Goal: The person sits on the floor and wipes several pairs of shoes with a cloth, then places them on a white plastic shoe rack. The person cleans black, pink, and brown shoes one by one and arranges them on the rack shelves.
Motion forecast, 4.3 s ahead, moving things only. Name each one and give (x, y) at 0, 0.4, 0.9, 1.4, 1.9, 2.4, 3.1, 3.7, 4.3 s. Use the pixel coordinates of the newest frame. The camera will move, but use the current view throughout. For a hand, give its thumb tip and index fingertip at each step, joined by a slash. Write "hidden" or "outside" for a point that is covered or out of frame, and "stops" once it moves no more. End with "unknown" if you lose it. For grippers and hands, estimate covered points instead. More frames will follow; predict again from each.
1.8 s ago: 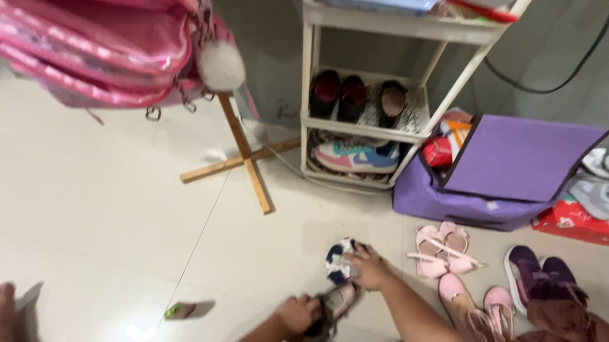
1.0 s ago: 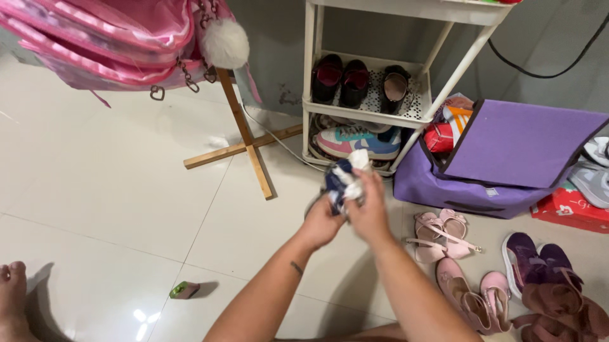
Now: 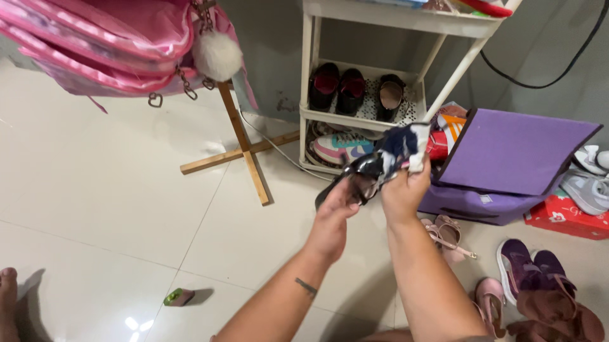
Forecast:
navy and white cloth: (404, 148) (406, 143) (397, 156) (384, 159) (324, 165) (336, 165) (336, 203) (352, 207) (349, 208)
black strap shoe with beige lining: (354, 182) (360, 179) (364, 181) (346, 186) (311, 205) (317, 207) (309, 218) (338, 174) (333, 158)
left hand: (355, 209)/(358, 175) (337, 198)/(348, 182) (356, 201)/(353, 182) (340, 180)/(353, 185) (323, 183)/(350, 179) (346, 196)/(359, 191) (355, 236)/(351, 233) (301, 183)/(322, 181) (293, 164)/(324, 150)
right hand: (400, 155)/(404, 145) (407, 154)/(412, 142) (399, 166)/(404, 156) (388, 169)/(384, 163) (336, 173)/(341, 167) (346, 167)/(349, 166) (348, 202)/(324, 194) (356, 213)/(357, 188) (344, 216)/(348, 197)

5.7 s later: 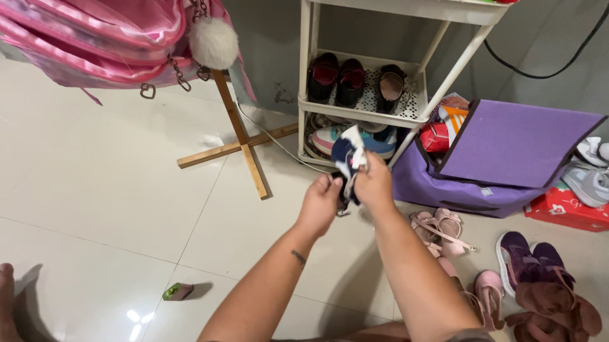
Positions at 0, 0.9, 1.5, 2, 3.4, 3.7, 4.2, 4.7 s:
navy and white cloth: (349, 155) (339, 226) (360, 260) stops
black strap shoe with beige lining: (340, 190) (330, 180) (379, 127) (394, 69) (380, 88) stops
black strap shoe with beige lining: (389, 88) (389, 88) (389, 88) (408, 86) (409, 91) stops
brown sandal: (549, 299) (549, 299) (549, 299) (549, 299) (549, 299) (571, 311) (566, 315) (564, 307)
brown sandal: (544, 328) (544, 328) (544, 328) (544, 328) (544, 328) (544, 328) (541, 302) (538, 301)
left hand: (340, 183)/(340, 188) (320, 162)/(322, 167) (377, 167)/(380, 150) (386, 100)/(390, 86) (383, 177)/(405, 152) (383, 229)/(401, 206) (375, 247)/(392, 224) (366, 253)/(384, 233)
right hand: (361, 164)/(357, 151) (356, 240)/(343, 211) (401, 167)/(412, 137) (399, 105)/(401, 95) (420, 205)/(431, 182) (554, 284)/(574, 271) (520, 300)/(553, 292) (532, 305)/(543, 297)

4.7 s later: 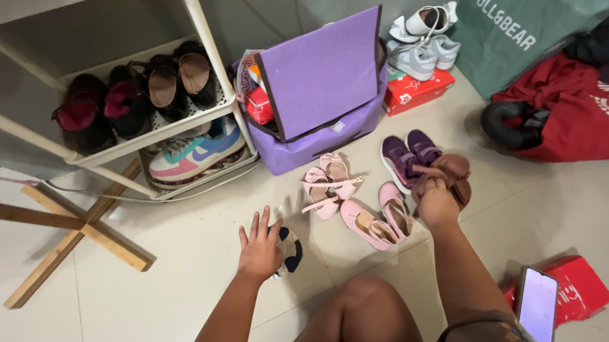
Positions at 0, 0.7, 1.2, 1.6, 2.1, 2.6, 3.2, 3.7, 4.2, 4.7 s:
glossy pink Mary Jane shoe: (367, 226) (367, 226) (366, 221) (375, 217) (185, 154) (165, 208) (203, 250) (195, 243) (24, 86) (53, 68)
glossy pink Mary Jane shoe: (395, 209) (395, 209) (394, 203) (396, 198) (216, 119) (210, 190) (226, 236) (223, 225) (102, 63) (102, 61)
brown sandal: (447, 173) (450, 198) stops
brown sandal: (424, 191) (433, 221) (437, 226) stops
left hand: (274, 251)/(279, 220) (275, 255)/(276, 224) (273, 255)/(273, 224) (269, 257)/(267, 227) (187, 200)/(146, 172) (209, 241)/(181, 229) (225, 276)/(215, 261) (215, 263)/(206, 258) (82, 125)/(62, 103) (81, 82)/(49, 46)
right hand: (423, 194)/(427, 183) (430, 245)/(425, 231) (388, 247)/(389, 236) (394, 210)/(393, 195) (229, 155)/(229, 125) (216, 236)/(194, 231) (244, 271)/(233, 251) (231, 259)/(226, 246) (133, 118)/(119, 93) (104, 83)/(75, 35)

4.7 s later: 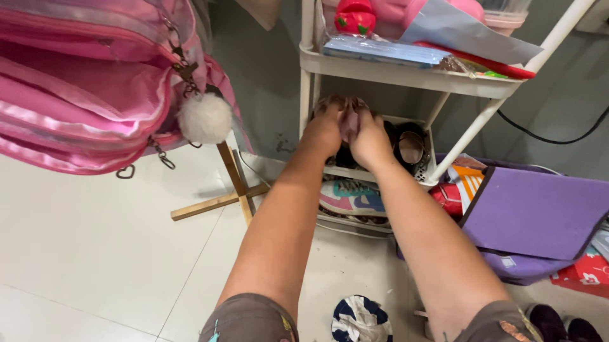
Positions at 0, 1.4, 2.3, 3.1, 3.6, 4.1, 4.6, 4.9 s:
pink bow ankle-strap shoe: (432, 306) (432, 306) (432, 301) (387, 143) (394, 119) (392, 126) (392, 136) (392, 136)
pink bow ankle-strap shoe: (460, 303) (460, 303) (458, 311) (421, 148) (422, 124) (421, 131) (428, 143) (428, 143)
left hand: (339, 126)/(340, 98) (396, 327)/(406, 309) (442, 334)/(439, 318) (393, 179)/(398, 150) (400, 135)/(399, 112) (393, 141)/(387, 111) (385, 193)/(375, 158) (373, 289)/(375, 255)
right hand: (350, 132)/(359, 100) outside/(485, 325) (452, 340)/(456, 329) (414, 181)/(429, 168) (412, 139)/(436, 123) (409, 146)/(431, 130) (398, 228)/(418, 197) outside/(501, 319)

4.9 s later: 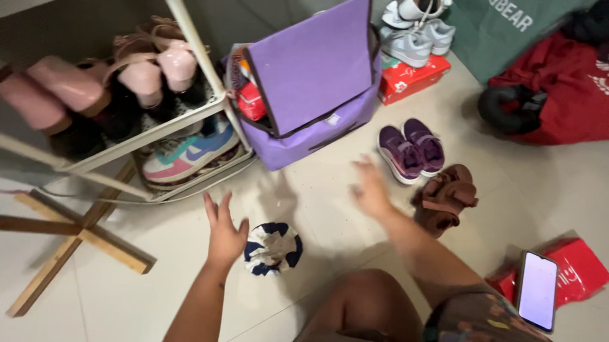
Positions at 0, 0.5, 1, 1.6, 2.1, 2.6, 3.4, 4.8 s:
purple sneaker: (399, 154) (397, 150) (394, 183) (10, 158) (65, 32) (90, 41) (90, 67) (90, 67)
purple sneaker: (424, 147) (424, 140) (359, 133) (138, 109) outside (106, 0) (138, 26) (138, 26)
brown sandal: (450, 187) (450, 187) (450, 187) (450, 187) (450, 187) (450, 187) (450, 187) (346, 170)
left hand: (248, 220)/(229, 192) (263, 230)/(252, 205) (280, 246)/(271, 221) (189, 191)/(129, 123) (123, 52)/outside (142, 62)/(44, 22) (129, 115)/(50, 71) (326, 223)/(316, 197)
right hand: (354, 188)/(354, 162) (415, 182)/(414, 164) (394, 185)/(393, 180) (171, 162)/(170, 140) (82, 45)/outside (131, 63)/(92, 26) (384, 190)/(386, 169) (332, 185)/(341, 168)

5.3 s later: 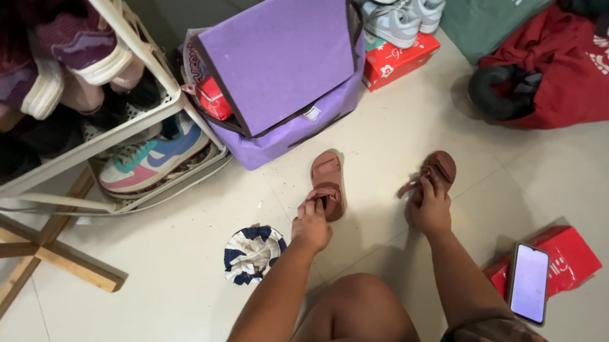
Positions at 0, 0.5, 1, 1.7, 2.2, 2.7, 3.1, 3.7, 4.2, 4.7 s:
brown sandal: (327, 184) (318, 185) (217, 246) outside outside outside outside outside stops
brown sandal: (434, 178) (345, 175) (242, 230) outside outside outside outside outside stops
left hand: (327, 227)/(317, 199) (323, 221)/(317, 209) (246, 278)/(228, 271) outside outside outside outside (119, 268)/(76, 222) (143, 266)/(93, 227) (130, 261)/(80, 219)
right hand: (413, 203)/(423, 179) (343, 209)/(342, 201) (278, 254)/(266, 248) outside outside outside (8, 75)/outside (191, 234)/(159, 182) (191, 247)/(154, 200) (182, 237)/(141, 185)

